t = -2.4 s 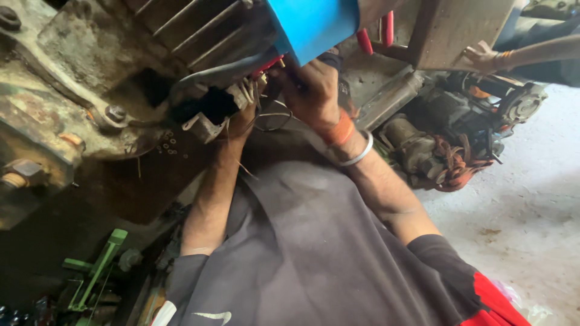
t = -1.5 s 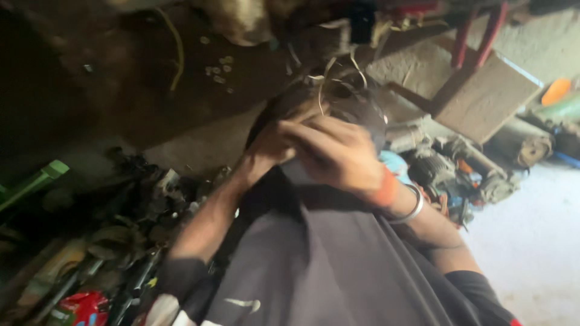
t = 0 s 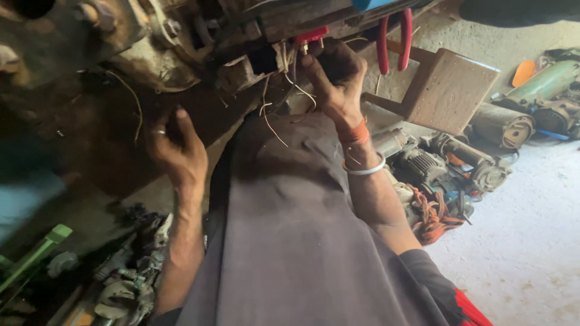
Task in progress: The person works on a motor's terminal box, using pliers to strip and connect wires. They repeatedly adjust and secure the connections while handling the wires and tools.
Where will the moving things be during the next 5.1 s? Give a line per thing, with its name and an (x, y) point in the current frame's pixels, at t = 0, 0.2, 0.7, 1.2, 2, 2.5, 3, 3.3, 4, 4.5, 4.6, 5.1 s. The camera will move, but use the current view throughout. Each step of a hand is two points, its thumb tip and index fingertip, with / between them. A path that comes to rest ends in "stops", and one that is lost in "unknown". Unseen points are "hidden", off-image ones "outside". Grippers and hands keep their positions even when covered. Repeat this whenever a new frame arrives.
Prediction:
small metal nut: hidden (204, 119) (240, 112) (257, 110) (275, 108) (280, 109) (293, 38) (292, 39) hidden hidden hidden hidden
yellow lead wire: (352, 40) (352, 40) (332, 37) (335, 29) (333, 27) (333, 27) (333, 27) (333, 27) (333, 27) (333, 27) (333, 27) hidden
left hand: (182, 113)/(176, 109) (204, 123)/(201, 117) (241, 117)/(236, 110) (255, 117)/(251, 109) (266, 116)/(276, 107) (267, 112)/(279, 108) (160, 109)/(170, 108) outside/(3, 91) outside outside (69, 84)/(74, 75) (248, 89)/(254, 73)
right hand: (306, 59)/(309, 55) (305, 56)/(308, 57) (296, 58)/(302, 46) (292, 50)/(299, 40) (281, 123)/(281, 104) (287, 114)/(292, 102) (294, 47)/(301, 40) (295, 48)/(303, 40) (306, 45)/(309, 49) (300, 46)/(303, 47) (296, 48)/(302, 45) (292, 65)/(302, 40)

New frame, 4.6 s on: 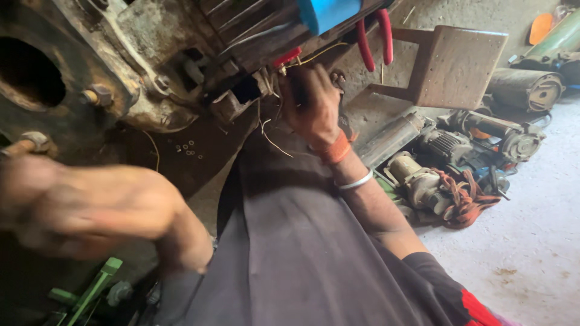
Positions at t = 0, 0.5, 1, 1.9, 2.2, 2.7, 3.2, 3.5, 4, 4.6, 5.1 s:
red-handled pliers: (372, 27) (372, 27) (372, 27) (372, 27) (372, 27) (372, 27) (372, 27) (358, 31) (295, 120) (285, 126) (285, 130)
yellow lead wire: (320, 53) hidden hidden hidden hidden hidden (297, 109) (292, 113) (267, 111) (263, 115) (263, 119)
left hand: (107, 180)/(108, 168) (252, 118)/(254, 102) (270, 89)/(264, 73) (258, 81)/(269, 72) (252, 73)/(264, 66) (256, 76)/(256, 64) (255, 82)/(262, 72) (256, 78)/(262, 72) (251, 77)/(267, 61) (250, 82)/(259, 63) (248, 79)/(262, 58)
right hand: (285, 77)/(290, 73) (286, 90)/(289, 66) (284, 94)/(281, 80) (279, 83)/(285, 73) (281, 83)/(287, 68) (285, 78)/(285, 78) (354, 63)/(368, 45) (352, 65)/(360, 38) (309, 170)/(312, 135) (289, 170)/(292, 140) (293, 176)/(291, 136)

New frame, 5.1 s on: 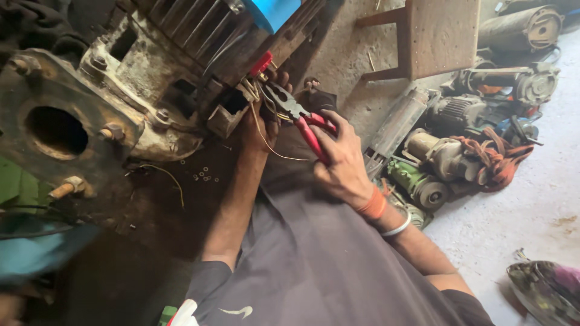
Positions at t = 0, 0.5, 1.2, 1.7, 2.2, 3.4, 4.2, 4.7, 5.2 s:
yellow lead wire: (282, 116) (283, 115) (285, 115) (287, 115) (312, 110) (289, 116) (287, 116) (281, 118) (286, 117)
right hand: (323, 162)/(310, 124) (321, 159)/(313, 125) (316, 175)/(326, 119) (326, 161)/(321, 129) (321, 162)/(346, 122) (336, 152)/(346, 117) (334, 155)/(336, 139) (321, 167)/(337, 135) (337, 169)/(314, 138)

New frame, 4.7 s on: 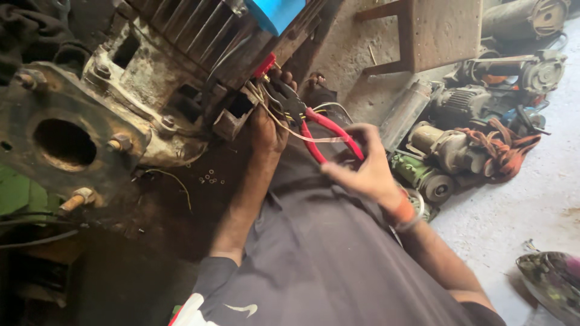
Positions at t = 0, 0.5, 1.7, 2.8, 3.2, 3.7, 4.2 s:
left hand: (261, 87)/(271, 68) (264, 85)/(276, 67) (279, 97)/(288, 82) (272, 93)/(283, 75) (273, 96)/(282, 79) (275, 96)/(286, 78) (277, 95)/(286, 81)
right hand: (331, 166)/(346, 132) (348, 167)/(323, 136) (337, 163)/(322, 133) (341, 151)/(329, 121) (328, 166)/(343, 117) (343, 157)/(319, 141) (342, 162)/(331, 128)

